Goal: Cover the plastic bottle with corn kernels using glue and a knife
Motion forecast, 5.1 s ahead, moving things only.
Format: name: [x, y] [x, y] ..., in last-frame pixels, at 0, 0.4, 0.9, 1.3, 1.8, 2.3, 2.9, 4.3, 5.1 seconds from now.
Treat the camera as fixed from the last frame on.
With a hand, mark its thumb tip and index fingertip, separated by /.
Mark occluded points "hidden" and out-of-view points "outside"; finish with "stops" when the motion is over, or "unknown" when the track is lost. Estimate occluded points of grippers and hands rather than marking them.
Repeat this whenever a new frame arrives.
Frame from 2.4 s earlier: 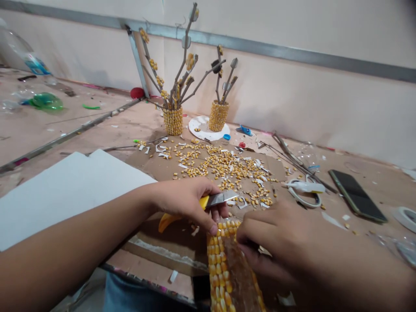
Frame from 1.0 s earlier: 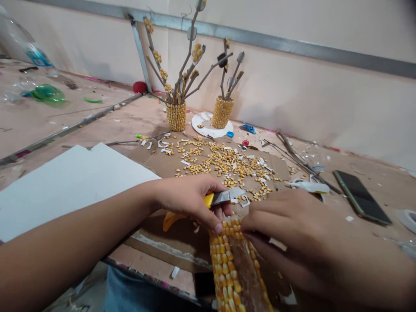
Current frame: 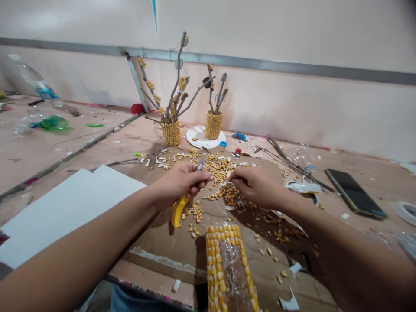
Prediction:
yellow utility knife: [183, 199] [180, 188] [171, 177] [170, 180] [173, 180] [174, 180] [188, 201] [187, 209] [194, 203]
left hand: [215, 177]/[204, 184] [207, 158]/[199, 166] [190, 138]/[180, 154] [188, 136]/[180, 154] [190, 142]/[183, 157] [196, 157]/[190, 161] [222, 183]/[213, 186] [224, 203]/[214, 203] [216, 173]/[213, 190]
right hand: [234, 181]/[230, 185] [230, 180]/[234, 186] [216, 179]/[213, 181] [207, 176]/[198, 178] [203, 177]/[204, 181] [205, 181]/[206, 183] [217, 182]/[217, 185] [214, 197]/[211, 198] [216, 178]/[215, 178]

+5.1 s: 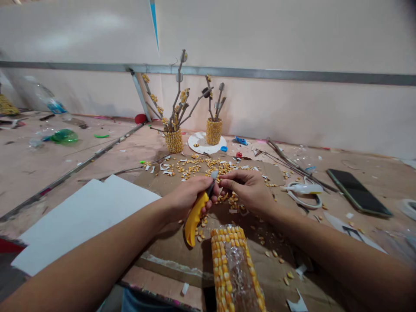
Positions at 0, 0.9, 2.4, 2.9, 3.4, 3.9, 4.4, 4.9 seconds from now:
yellow utility knife: [200, 206] [201, 208] [195, 202] [193, 206] [193, 210] [203, 211] [205, 215] [205, 215]
plastic bottle partly covered with corn kernels: [235, 271] [235, 271] [235, 271] [235, 271] [235, 271] [239, 281] [239, 283] [242, 284]
corn kernel: [220, 179] hidden hidden [217, 188] hidden hidden hidden hidden
left hand: [219, 177]/[216, 193] [223, 183]/[218, 197] [216, 174]/[209, 189] [223, 185]/[214, 190] [225, 185]/[212, 195] [223, 239]/[226, 228] [219, 255]/[222, 232] [221, 254]/[221, 232]
right hand: [219, 182]/[218, 182] [222, 187]/[221, 192] [224, 182]/[220, 185] [220, 190]/[215, 192] [224, 194]/[219, 195] [233, 244]/[233, 255] [233, 249]/[239, 263] [234, 248]/[239, 262]

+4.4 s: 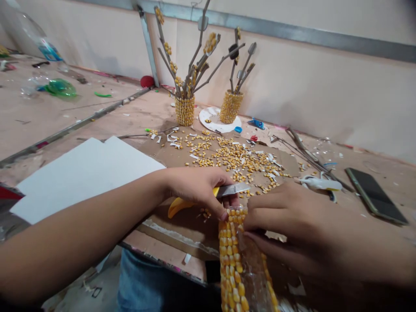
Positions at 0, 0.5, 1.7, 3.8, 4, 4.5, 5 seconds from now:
yellow utility knife: [215, 192] [216, 192] [212, 185] [206, 178] [205, 178] [214, 184] [215, 182]
plastic bottle partly covered with corn kernels: [244, 262] [246, 263] [244, 259] [240, 252] stops
left hand: [229, 234]/[232, 211] [232, 234]/[232, 211] [225, 222]/[234, 203] [244, 155]/[230, 172] [234, 155]/[230, 170] [242, 160]/[235, 165] [241, 160]/[234, 166]
right hand: [249, 231]/[253, 246] [247, 230]/[250, 244] [258, 153]/[259, 159] [256, 171]/[249, 173] [251, 165]/[247, 167] [240, 160]/[238, 163] [238, 164]/[235, 167]

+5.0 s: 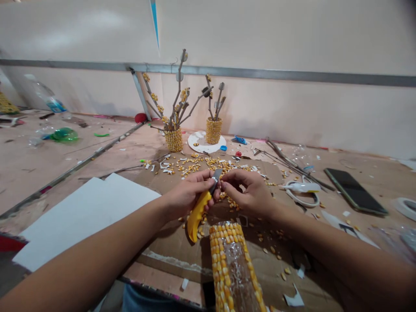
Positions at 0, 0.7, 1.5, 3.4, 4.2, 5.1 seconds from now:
plastic bottle partly covered with corn kernels: [233, 269] [233, 269] [233, 269] [242, 277] [242, 277] [235, 271]
left hand: [221, 182]/[218, 186] [223, 182]/[219, 190] [226, 187]/[219, 198] [219, 239]/[219, 213] [219, 242]/[220, 215] [216, 231]/[221, 210]
right hand: [221, 184]/[219, 187] [221, 182]/[221, 183] [225, 178]/[225, 179] [240, 239]/[242, 249] [238, 239]/[237, 247] [250, 174]/[255, 180]

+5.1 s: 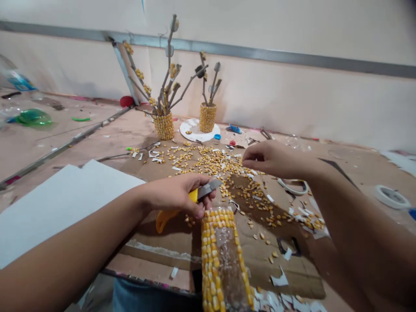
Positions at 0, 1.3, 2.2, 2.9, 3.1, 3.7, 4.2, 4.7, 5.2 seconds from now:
yellow utility knife: [193, 196] [191, 183] [192, 188] [195, 186] [197, 188] [196, 191] [190, 193] [187, 183] [197, 193]
left hand: [206, 221]/[212, 200] [211, 165]/[209, 170] [214, 170]/[212, 177] [217, 169]/[212, 176] [219, 172]/[212, 179] [219, 174]/[210, 184] [212, 175]/[205, 183] [206, 163]/[201, 168] [212, 223]/[218, 204]
right hand: [243, 163]/[247, 169] [233, 188]/[228, 191] [219, 174]/[214, 168] [217, 170]/[211, 174] [219, 171]/[215, 175] [216, 175]/[215, 178] [213, 168]/[213, 176] [223, 160]/[220, 166] [246, 208]/[253, 231]

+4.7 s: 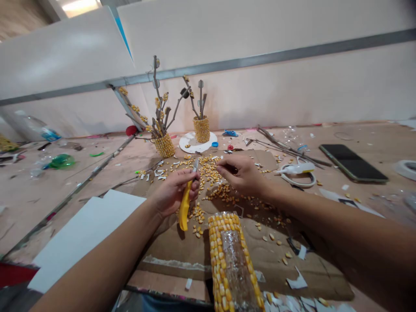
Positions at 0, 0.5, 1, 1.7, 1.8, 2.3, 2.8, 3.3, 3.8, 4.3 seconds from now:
yellow utility knife: [187, 196] [196, 204] [197, 207] [197, 208] [197, 208] [196, 208] [194, 203] [186, 198] [176, 191] [175, 194]
plastic bottle partly covered with corn kernels: [233, 262] [233, 262] [240, 268] [242, 268] [242, 268] [241, 267] [241, 264] stops
left hand: [200, 175]/[197, 180] [212, 230]/[218, 211] [212, 240]/[216, 214] [212, 242]/[215, 215] [212, 242]/[216, 214] [211, 243]/[215, 215] [210, 224]/[213, 205] [209, 196]/[208, 191] [195, 169]/[191, 172] [190, 166]/[191, 171]
right hand: [217, 169]/[216, 174] [235, 212]/[245, 233] [239, 233]/[241, 242] [237, 236]/[240, 245] [237, 234]/[239, 244] [236, 235]/[241, 244] [232, 173]/[237, 178] [227, 183]/[232, 189] [216, 194]/[204, 198] [212, 192]/[203, 193]

